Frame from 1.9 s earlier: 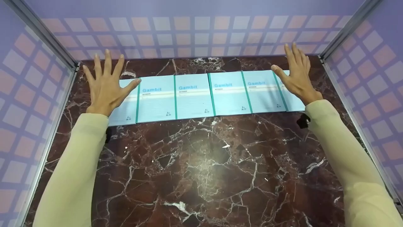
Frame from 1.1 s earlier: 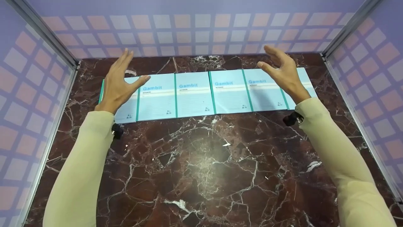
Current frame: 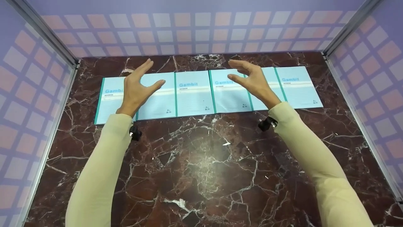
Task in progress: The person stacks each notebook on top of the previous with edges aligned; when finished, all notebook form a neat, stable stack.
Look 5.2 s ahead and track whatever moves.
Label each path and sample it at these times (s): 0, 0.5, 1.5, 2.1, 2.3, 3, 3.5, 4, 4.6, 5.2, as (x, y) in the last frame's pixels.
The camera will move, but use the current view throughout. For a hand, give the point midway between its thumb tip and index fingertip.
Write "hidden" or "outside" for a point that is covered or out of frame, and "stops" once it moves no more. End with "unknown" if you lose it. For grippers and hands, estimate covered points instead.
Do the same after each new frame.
light blue Gambit notebook: (194, 93) (194, 93) (194, 93) (193, 93) (194, 93) (194, 98) (195, 102) stops
left hand: (157, 69) (166, 76) (179, 94) (179, 100) (180, 101) (180, 106) (180, 110) (175, 117) (175, 122) (178, 121)
right hand: (227, 67) (218, 75) (207, 93) (205, 99) (205, 100) (206, 105) (207, 109) (211, 113) (213, 119) (212, 121)

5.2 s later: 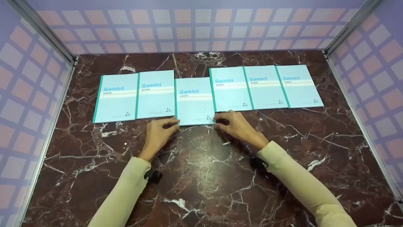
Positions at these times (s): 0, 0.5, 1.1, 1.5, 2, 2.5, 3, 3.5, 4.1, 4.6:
light blue Gambit notebook: (195, 102) (195, 100) (196, 98) (196, 99) (196, 99) (200, 94) (210, 89) (221, 86) (228, 88) (229, 88)
left hand: (177, 120) (176, 112) (178, 109) (177, 110) (177, 110) (181, 109) (191, 104) (202, 101) (210, 100) (213, 101)
right hand: (213, 120) (213, 119) (216, 110) (214, 108) (214, 107) (218, 104) (229, 99) (239, 97) (245, 97) (247, 98)

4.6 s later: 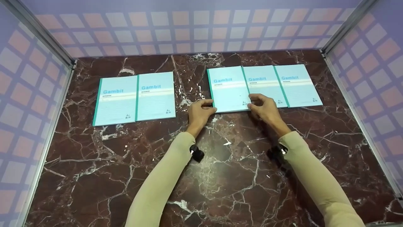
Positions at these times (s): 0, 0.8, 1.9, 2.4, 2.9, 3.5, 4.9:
light blue Gambit notebook: (229, 89) (229, 89) (223, 94) (222, 94) (222, 94) (219, 95) (211, 97)
left hand: (213, 102) (214, 99) (206, 107) (206, 110) (206, 110) (201, 111) (190, 112)
right hand: (246, 98) (245, 100) (238, 107) (238, 108) (239, 109) (236, 110) (224, 106)

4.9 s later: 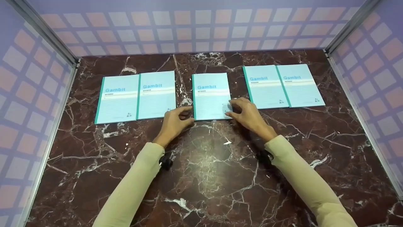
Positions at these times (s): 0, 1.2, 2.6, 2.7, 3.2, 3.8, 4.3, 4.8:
left hand: (191, 111) (146, 104) (144, 108) (144, 108) (146, 113) (144, 116) (141, 111) (139, 108)
right hand: (225, 105) (185, 102) (170, 106) (170, 106) (173, 110) (175, 112) (176, 112) (177, 107)

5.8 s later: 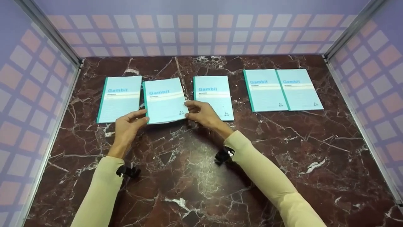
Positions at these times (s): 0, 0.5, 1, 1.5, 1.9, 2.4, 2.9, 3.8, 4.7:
light blue Gambit notebook: (166, 101) (172, 98) (182, 94) (193, 92) (199, 93) (207, 93) (211, 95) stops
left hand: (146, 113) (153, 111) (164, 108) (174, 107) (181, 107) (188, 107) (194, 108) (196, 110) (195, 114)
right hand: (183, 108) (190, 106) (201, 104) (210, 103) (216, 104) (223, 105) (227, 107) (228, 110) (229, 111)

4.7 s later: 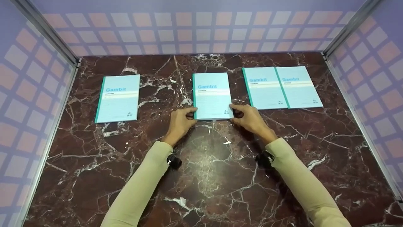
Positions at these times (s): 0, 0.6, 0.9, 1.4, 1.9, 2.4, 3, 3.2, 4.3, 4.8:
left hand: (194, 112) (195, 112) (195, 112) (194, 112) (195, 112) (191, 111) (169, 105) (160, 103) (114, 107) (101, 112)
right hand: (228, 110) (229, 110) (228, 110) (228, 111) (228, 110) (229, 104) (208, 98) (200, 100) (165, 108) (155, 111)

